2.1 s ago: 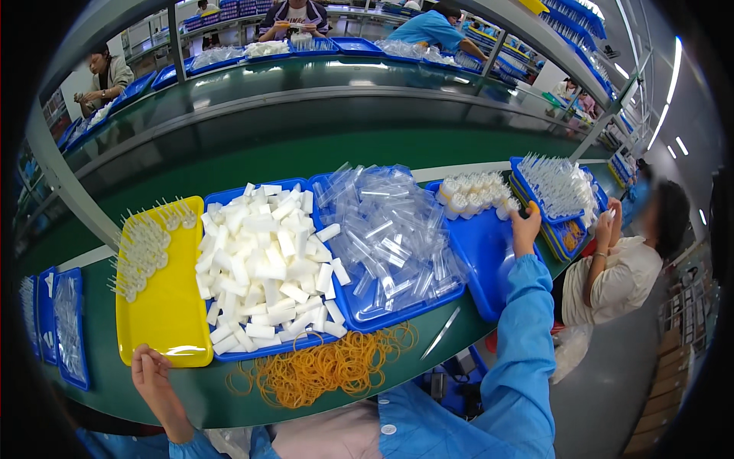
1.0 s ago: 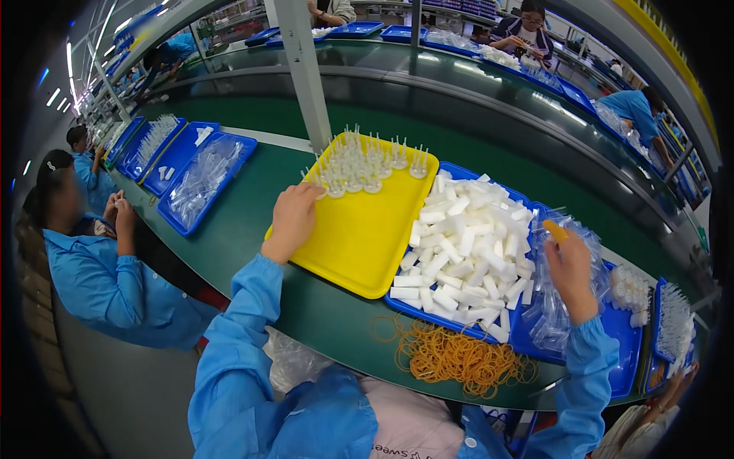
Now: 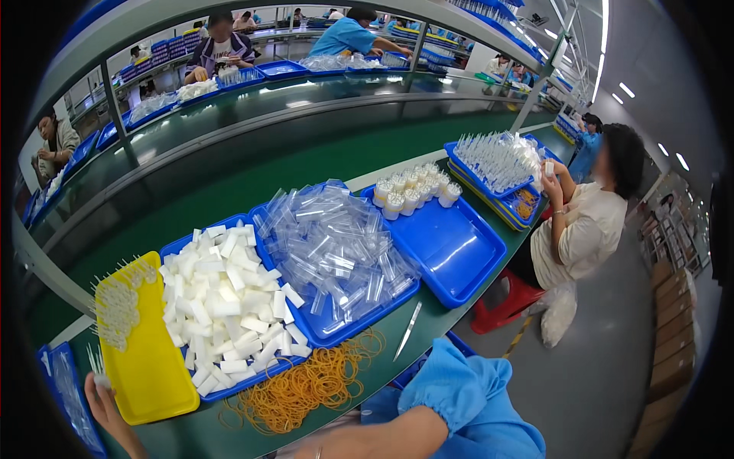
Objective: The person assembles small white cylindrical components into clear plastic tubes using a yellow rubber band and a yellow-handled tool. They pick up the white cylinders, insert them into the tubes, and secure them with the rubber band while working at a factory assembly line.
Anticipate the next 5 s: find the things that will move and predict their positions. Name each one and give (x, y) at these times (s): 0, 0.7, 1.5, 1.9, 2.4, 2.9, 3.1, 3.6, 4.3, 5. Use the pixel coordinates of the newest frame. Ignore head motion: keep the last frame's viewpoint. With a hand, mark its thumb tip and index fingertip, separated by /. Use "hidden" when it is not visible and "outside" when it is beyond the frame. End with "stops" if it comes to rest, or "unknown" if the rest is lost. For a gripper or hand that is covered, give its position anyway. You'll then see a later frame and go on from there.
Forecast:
white pronged plastic holder: (100, 373) (247, 437) (309, 425) (303, 424) (277, 410) (297, 414) (299, 415) (301, 418) (280, 402) (293, 401)
white foam piece: hidden (320, 389) (324, 387) (309, 427) (283, 402) (306, 412) (307, 412) (306, 415) (284, 396) (301, 400)
white foam piece: hidden hidden (294, 349) (294, 349) (299, 348) (317, 366) (314, 372) (309, 417) (289, 397) hidden
white foam piece: hidden hidden (291, 333) (291, 333) (291, 333) (291, 333) (291, 333) (291, 333) (293, 333) (305, 357)
left hand: (98, 384)/(95, 376) (250, 454)/(230, 447) (303, 446)/(299, 431) (301, 441)/(292, 428) (278, 428)/(264, 413) (293, 432)/(290, 425) (294, 432)/(293, 424) (298, 428)/(289, 408) (275, 419)/(268, 403) (288, 420)/(287, 412)
right hand: outside (331, 377)/(316, 371) (329, 375)/(325, 366) (319, 419)/(312, 407) (311, 348)/(307, 333) (326, 351)/(319, 347) (322, 357)/(315, 352) (311, 404)/(306, 392) (304, 337)/(308, 330) (317, 343)/(310, 343)

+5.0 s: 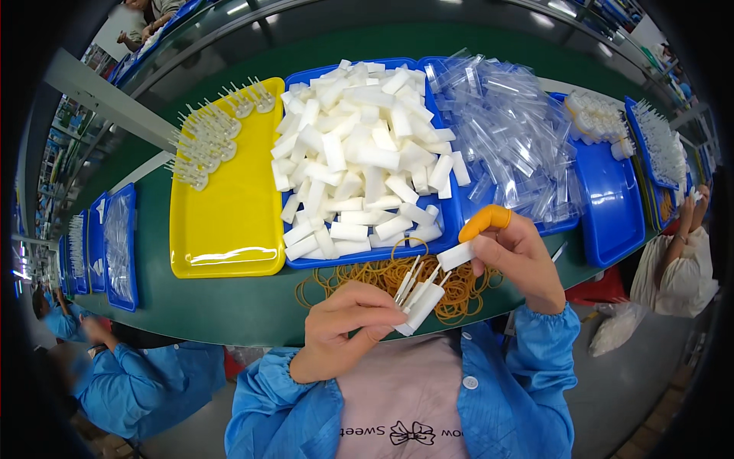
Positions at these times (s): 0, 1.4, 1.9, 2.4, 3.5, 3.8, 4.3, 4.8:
white pronged plastic holder: (412, 306) hidden hidden hidden (435, 314) (433, 317) (432, 334) (419, 321)
white foam piece: hidden hidden hidden hidden (470, 255) (465, 262) (456, 288) (437, 321)
left hand: (393, 327)/(398, 318) (412, 342)/(414, 311) (294, 352)/(290, 330) (308, 355)/(309, 333) (406, 340)/(424, 336) (408, 349)/(431, 343) (399, 354)/(416, 347) (404, 349)/(423, 341)
right hand: (477, 243)/(467, 239) (487, 249)/(464, 213) unknown

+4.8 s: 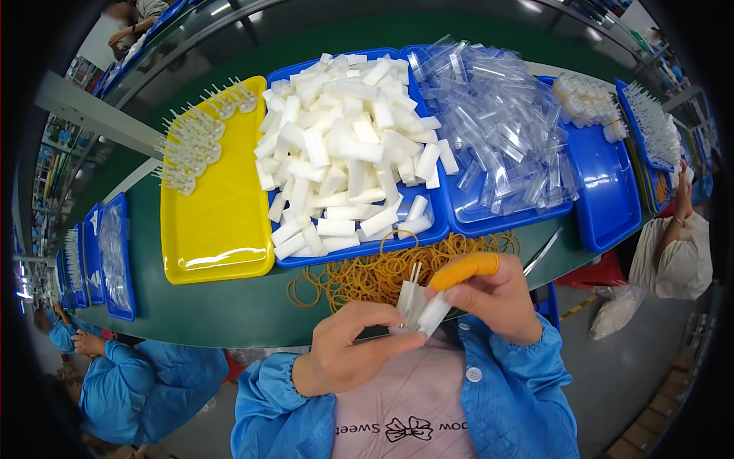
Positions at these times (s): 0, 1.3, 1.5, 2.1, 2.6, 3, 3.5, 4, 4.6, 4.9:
white pronged plastic holder: (415, 314) (383, 299) (385, 299) (388, 300) (398, 312) (402, 312) (402, 312) (395, 316) (381, 301) (391, 300)
white foam piece: (434, 313) (397, 297) (399, 299) (401, 300) (413, 311) (417, 314) (419, 317) hidden hidden hidden
white foam piece: (414, 226) (428, 224) (428, 220) (455, 229) (423, 250) (433, 258) (422, 290) (393, 300) hidden hidden
yellow rubber band: (399, 243) (410, 231) (416, 226) (416, 210) stops
left hand: (402, 343)/(420, 335) (365, 322)/(369, 308) (368, 323)/(371, 310) (370, 325)/(374, 312) (374, 344)/(399, 337) (377, 348)/(402, 340) (376, 348)/(402, 338) (399, 353)/(375, 279) (369, 331)/(356, 270) (379, 333)/(373, 279)
right hand: (446, 296)/(434, 280) (429, 240)/(429, 221) (431, 240)/(424, 212) (462, 242)/(457, 207) (424, 245)/(411, 236) (440, 232)/(426, 240) (434, 277)/(425, 269) (415, 316)/(410, 294) (503, 185)/(507, 161) (492, 266)/(481, 245)

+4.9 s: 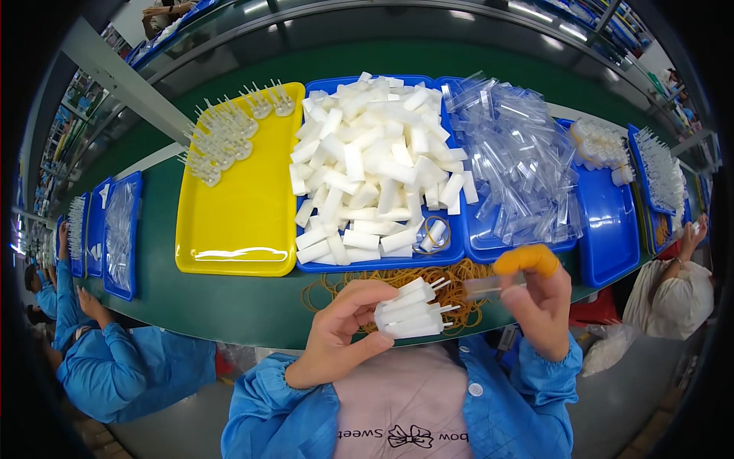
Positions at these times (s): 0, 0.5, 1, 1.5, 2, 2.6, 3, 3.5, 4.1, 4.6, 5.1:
white pronged plastic holder: (408, 312) (412, 310) (410, 311) (417, 311) (402, 287) (410, 297) (411, 296) (417, 303) (424, 319) (419, 308) (414, 299)
clear plastic tube: (487, 286) (467, 305) (453, 306) (457, 302) (448, 283) (423, 310) (421, 306) (428, 316) (435, 335) (428, 319) hidden
left hand: (393, 342)/(393, 291) (397, 346)/(400, 306) (397, 344)/(403, 304) (403, 340)/(413, 304) (393, 315)/(378, 271) (393, 319)/(388, 287) (397, 320)/(367, 253) (396, 323)/(385, 260) (401, 331)/(395, 270) (407, 330)/(397, 278) (401, 326)/(390, 280)
right hand: (504, 288)/(496, 268) (483, 298)/(480, 285) (464, 302)/(469, 284) (461, 297)/(461, 283) (468, 278)/(467, 260) (446, 311)/(451, 294) (440, 306)/(446, 292) (465, 298)/(459, 272) (451, 322)/(433, 292) (443, 314)/(434, 289) (445, 307)/(429, 289)

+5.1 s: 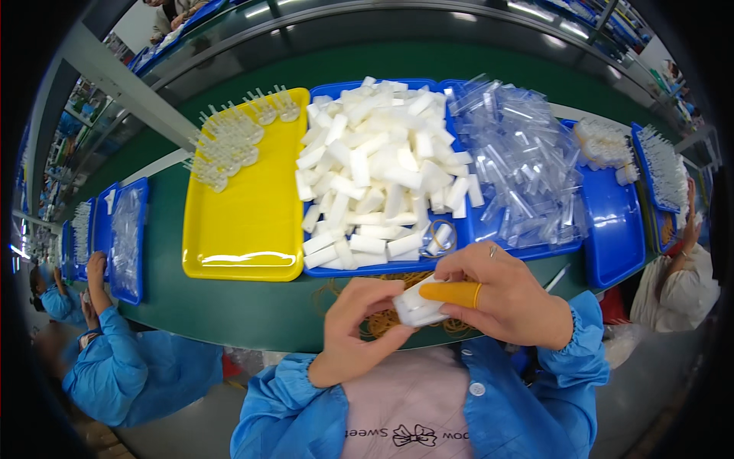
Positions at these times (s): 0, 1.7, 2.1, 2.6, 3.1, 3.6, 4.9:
white pronged plastic holder: (420, 303) (429, 306) (432, 311) (421, 296) (417, 300) (421, 313) (424, 302)
clear plastic tube: hidden (483, 286) (477, 289) (457, 298) (448, 307) (430, 324) (435, 314)
left hand: (407, 329)/(396, 285) (411, 332)/(402, 285) (415, 338)/(424, 298) (411, 322)/(401, 278) (400, 324)/(393, 284) (405, 341)/(398, 303) (405, 329)/(397, 292)
right hand: (450, 311)/(435, 293) (505, 291)/(505, 259) (490, 297)/(496, 268) (487, 302)/(489, 274) (471, 307)/(477, 289) (456, 324)/(461, 308) (530, 284)/(523, 264)

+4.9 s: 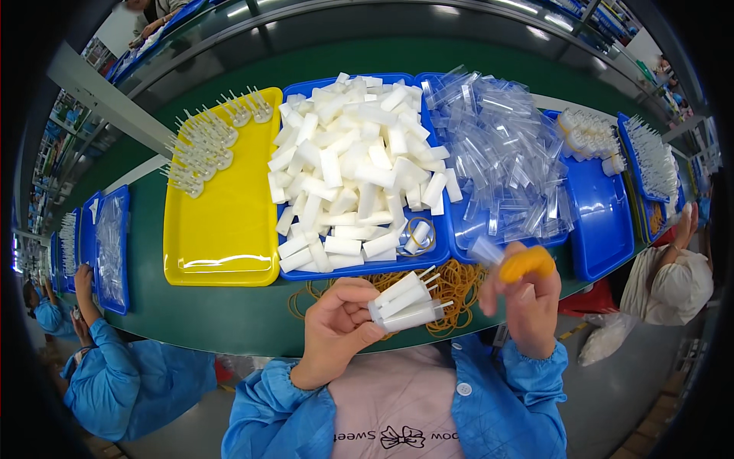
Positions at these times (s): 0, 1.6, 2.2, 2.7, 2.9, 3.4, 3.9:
clear plastic tube: (487, 251) (452, 292) (435, 311) (413, 307) (404, 302) (410, 307) hidden
clear plastic tube: hidden hidden hidden hidden hidden (484, 231) (475, 268)
left hand: (384, 332)/(375, 294) (391, 326)/(382, 289) (394, 340)/(384, 304) (385, 324)/(375, 291) (373, 319)/(364, 288) (382, 328)/(368, 296) unknown
right hand: (512, 283)/(504, 263) (463, 294)/(466, 270) (451, 314)/(457, 295) (453, 295)/(451, 271) (487, 228)/(478, 210) (497, 236)/(504, 197) (490, 280)/(494, 224)

